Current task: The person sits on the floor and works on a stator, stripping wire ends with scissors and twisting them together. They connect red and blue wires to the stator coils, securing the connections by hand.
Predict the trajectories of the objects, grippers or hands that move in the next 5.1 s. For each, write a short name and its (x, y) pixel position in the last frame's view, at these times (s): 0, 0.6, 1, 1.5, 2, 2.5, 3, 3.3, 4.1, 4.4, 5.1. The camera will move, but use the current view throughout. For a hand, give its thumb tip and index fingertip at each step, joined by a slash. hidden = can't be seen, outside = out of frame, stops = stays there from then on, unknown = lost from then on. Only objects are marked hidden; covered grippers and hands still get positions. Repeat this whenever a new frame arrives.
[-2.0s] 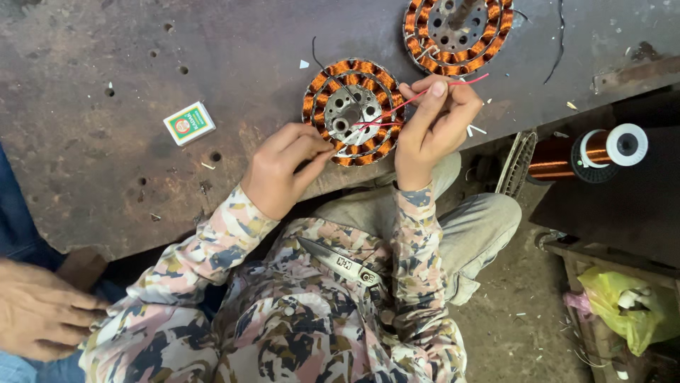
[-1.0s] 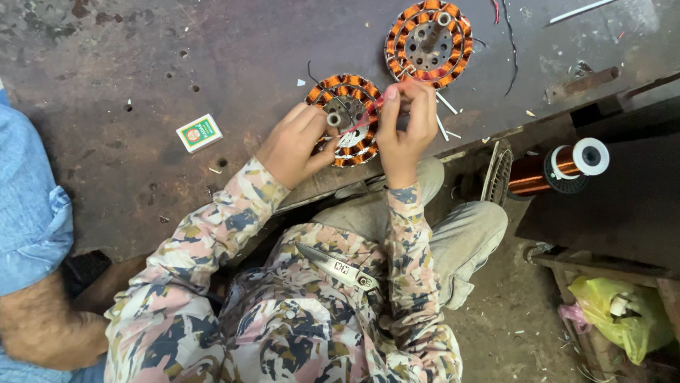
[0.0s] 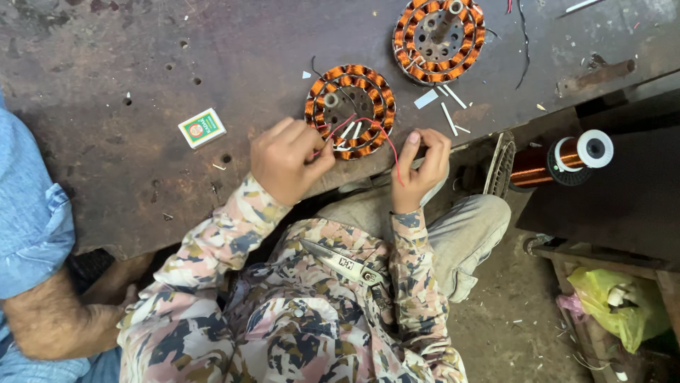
red lead wire: (389, 141) (389, 141) (389, 141) (389, 141) (389, 141) (389, 141) (389, 141) (389, 141) (392, 122) stops
left hand: (329, 145)/(313, 151) (333, 158)/(321, 164) (337, 156)/(327, 160) (339, 165)/(328, 166) (336, 147)/(322, 151) (339, 146)/(331, 145) (337, 137)/(329, 137) (335, 131)/(327, 134) (343, 144)/(333, 135) (337, 139)/(342, 131) (339, 132)/(338, 118)
right hand: (416, 134)/(419, 135) (411, 134)/(415, 134) (409, 134)/(414, 135) (410, 134)/(415, 135) (408, 135)/(414, 136) (407, 134)/(413, 135) (405, 135)/(412, 135) (404, 133)/(413, 133) (382, 99)/(382, 100) stops

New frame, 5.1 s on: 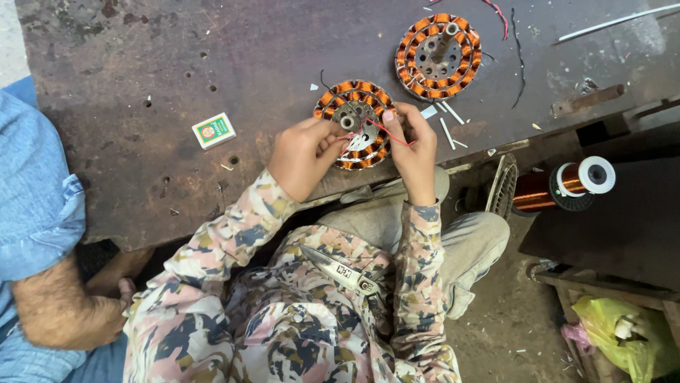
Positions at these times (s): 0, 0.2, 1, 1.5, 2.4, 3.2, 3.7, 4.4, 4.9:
left hand: (343, 144)/(342, 131) (344, 159)/(341, 137) (342, 161)/(340, 152) (342, 146)/(338, 141) (343, 154)/(352, 142) (325, 154)/(333, 144) (326, 158)/(342, 140) (321, 147)/(333, 136) (337, 150)/(341, 140)

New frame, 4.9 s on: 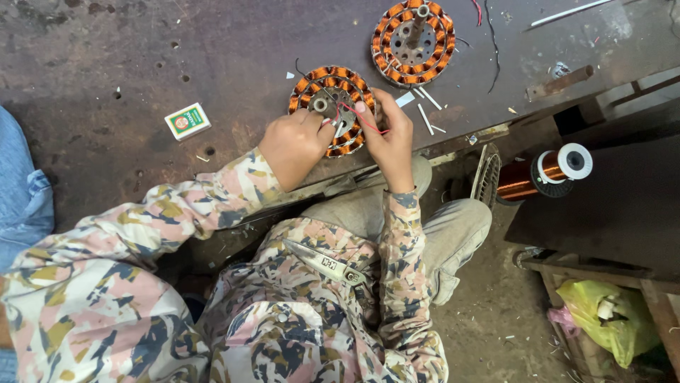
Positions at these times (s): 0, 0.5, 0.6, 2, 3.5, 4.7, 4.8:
copper-wound fan stator: (333, 111) (334, 110) (335, 111) (336, 110) (338, 113) (347, 117) (347, 118)
red lead wire: (330, 120) (332, 119) (334, 119) (339, 117) (344, 119) (391, 122) (388, 123)
left hand: (319, 142)/(323, 132) (308, 138)/(315, 132) (305, 138)/(312, 132) (328, 137)/(328, 129) (329, 135)/(326, 127) (339, 138)/(337, 120) (338, 138)/(336, 123)
right hand: (358, 104)/(366, 91) (359, 106)/(366, 92) (359, 105)/(365, 92) (362, 106)/(369, 93) (364, 143)/(385, 85) (414, 119)/(414, 129) (412, 123)/(413, 133)

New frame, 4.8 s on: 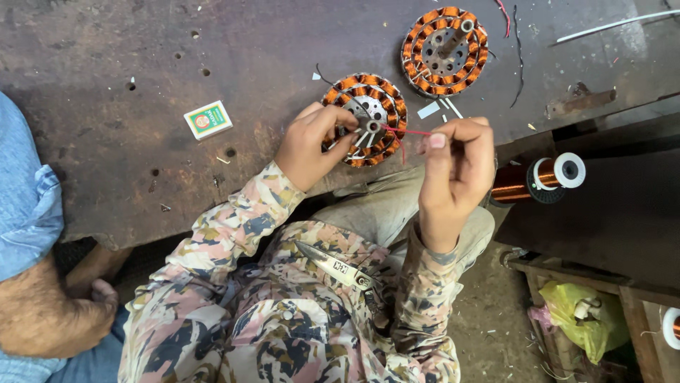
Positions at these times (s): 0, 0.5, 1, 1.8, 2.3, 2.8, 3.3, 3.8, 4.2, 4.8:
red lead wire: (410, 132) (374, 72) stops
red lead wire: (399, 143) (399, 143) (381, 142) (343, 152) (369, 156) (361, 129) (367, 136) (372, 130) (372, 127) (367, 123)
left hand: (351, 139)/(351, 124) (343, 123)/(336, 106) (340, 127)/(334, 107) (338, 131)/(333, 108) (342, 133)/(339, 106) stops
right hand: (437, 135)/(436, 144) (403, 127)/(409, 107) (383, 150)/(393, 168) (359, 169)/(349, 147) (363, 148)/(354, 125) (369, 152)/(371, 140) (363, 164)/(368, 157) (359, 156)/(363, 153) (352, 143)/(359, 142) (357, 143)/(364, 136)

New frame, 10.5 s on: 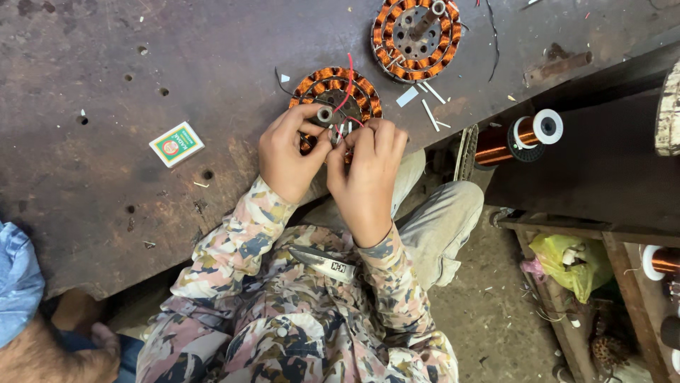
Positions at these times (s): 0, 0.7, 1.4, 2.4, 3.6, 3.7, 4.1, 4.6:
red lead wire: (352, 120) (352, 121) (354, 118) (347, 141) (347, 139) (347, 138) (350, 138) (350, 132)
left hand: (328, 134)/(322, 109) (327, 135)/(324, 109) (331, 132)/(325, 108) (319, 144)/(308, 140) (318, 131)/(326, 111) (319, 132)/(328, 112) stops
right hand: (340, 145)/(350, 141) (341, 140)/(350, 132) (342, 134)/(349, 128) (341, 161)/(347, 159) (351, 152)/(353, 151) (347, 154)/(350, 150) (349, 151)/(352, 149) (343, 147)/(346, 135)

